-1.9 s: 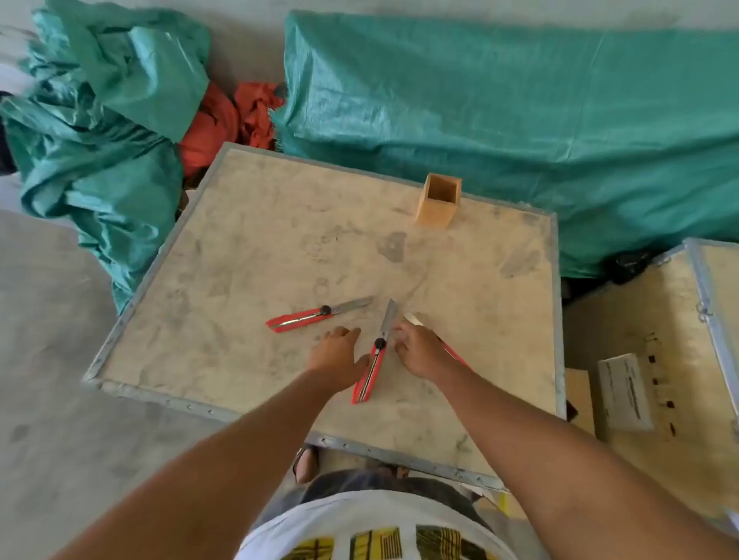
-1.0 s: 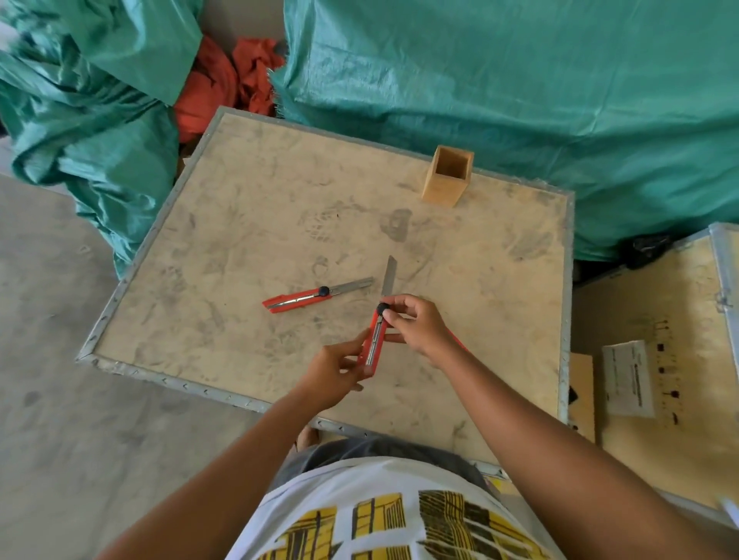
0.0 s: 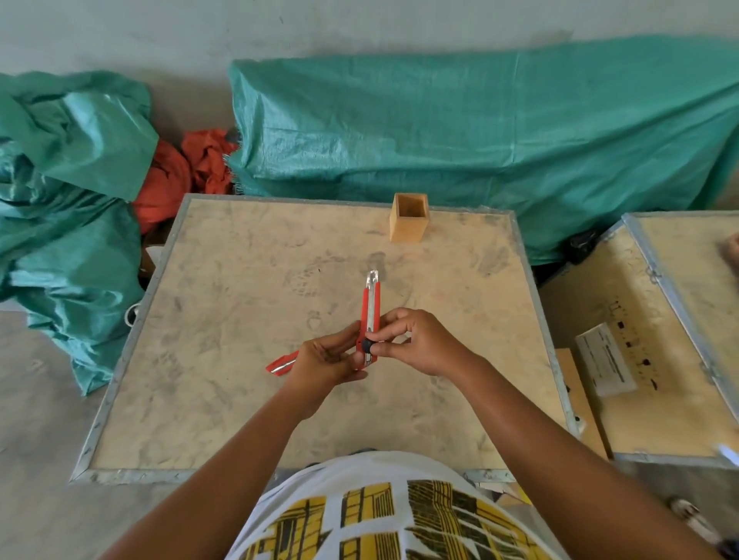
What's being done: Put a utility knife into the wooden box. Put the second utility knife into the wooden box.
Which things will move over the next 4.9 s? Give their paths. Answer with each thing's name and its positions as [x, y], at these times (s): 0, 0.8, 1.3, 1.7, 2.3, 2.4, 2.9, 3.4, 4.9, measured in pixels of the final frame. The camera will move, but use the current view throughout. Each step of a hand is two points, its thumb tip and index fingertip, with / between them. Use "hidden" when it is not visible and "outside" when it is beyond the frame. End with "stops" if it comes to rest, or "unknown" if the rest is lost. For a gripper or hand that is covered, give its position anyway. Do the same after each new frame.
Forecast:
red utility knife: [371, 320] [390, 297] [410, 279] [429, 194] [422, 194] [419, 201] stops
red utility knife: [289, 361] [289, 361] [289, 361] [289, 361] [289, 361] [289, 361] [289, 361] [312, 351] [380, 300]
left hand: [365, 358]/[367, 324] [383, 338]/[382, 303] [400, 316]/[398, 285] [414, 230]/[412, 205] [408, 219]/[396, 190] [408, 218]/[396, 191] [373, 243]/[363, 228] [300, 352]/[301, 335] [372, 330]/[374, 299]
right hand: [373, 350]/[365, 334] [385, 324]/[390, 312] [412, 281]/[405, 269] [434, 197]/[429, 182] [427, 197]/[420, 188] [428, 199]/[421, 190] [407, 253]/[400, 243] [329, 354]/[325, 341] [383, 298]/[377, 285]

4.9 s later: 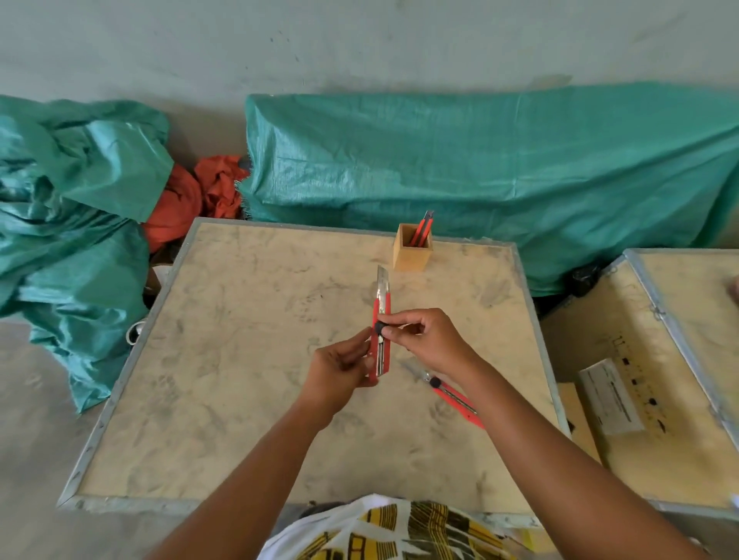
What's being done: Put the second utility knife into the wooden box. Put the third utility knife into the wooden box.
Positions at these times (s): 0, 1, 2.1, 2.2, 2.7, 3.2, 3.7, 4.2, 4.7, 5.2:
red utility knife: [381, 333] [401, 307] [433, 241] [434, 230] [414, 225] [409, 228] stops
red utility knife: [456, 400] [456, 400] [456, 400] [456, 400] [456, 400] [456, 400] [456, 400] [454, 401] [455, 386] [411, 354]
left hand: [371, 363]/[375, 331] [399, 343]/[395, 309] [422, 262]/[420, 245] [418, 243]/[415, 228] [410, 246]/[409, 226] [412, 248]/[399, 225] [429, 362]/[411, 342] [473, 423]/[461, 402] [456, 413]/[454, 383] [410, 378]/[409, 352]
right hand: [384, 331]/[378, 318] [404, 336]/[407, 326] [440, 242]/[434, 227] [441, 230]/[436, 217] [422, 227]/[414, 219] [437, 244]/[430, 235] [458, 360]/[443, 356] [445, 388]/[433, 380] [454, 366]/[448, 356] [419, 347]/[409, 336]

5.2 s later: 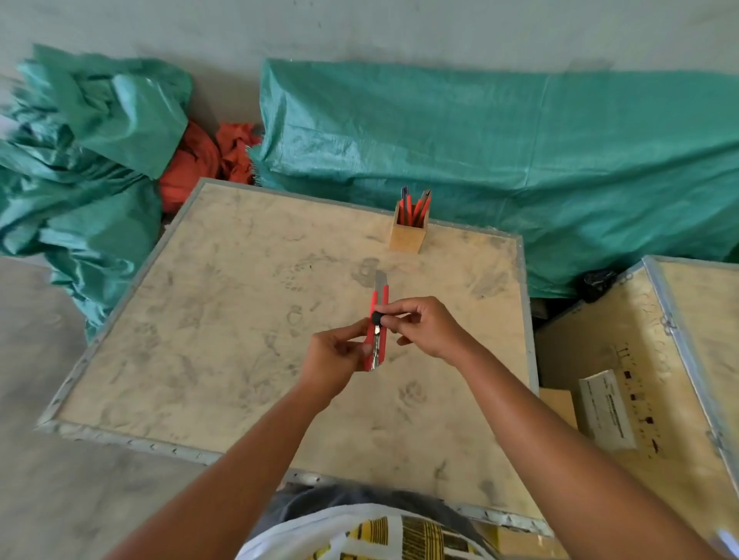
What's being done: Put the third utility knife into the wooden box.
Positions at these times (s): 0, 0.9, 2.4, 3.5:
red utility knife: [376, 328] [323, 283] [431, 190] [422, 208]
left hand: [368, 350]/[372, 324] [301, 310]/[316, 282] [406, 214]/[418, 191] [406, 226]/[405, 205]
right hand: [383, 320]/[375, 309] [312, 308]/[310, 291] [436, 196]/[434, 179] [428, 221]/[426, 205]

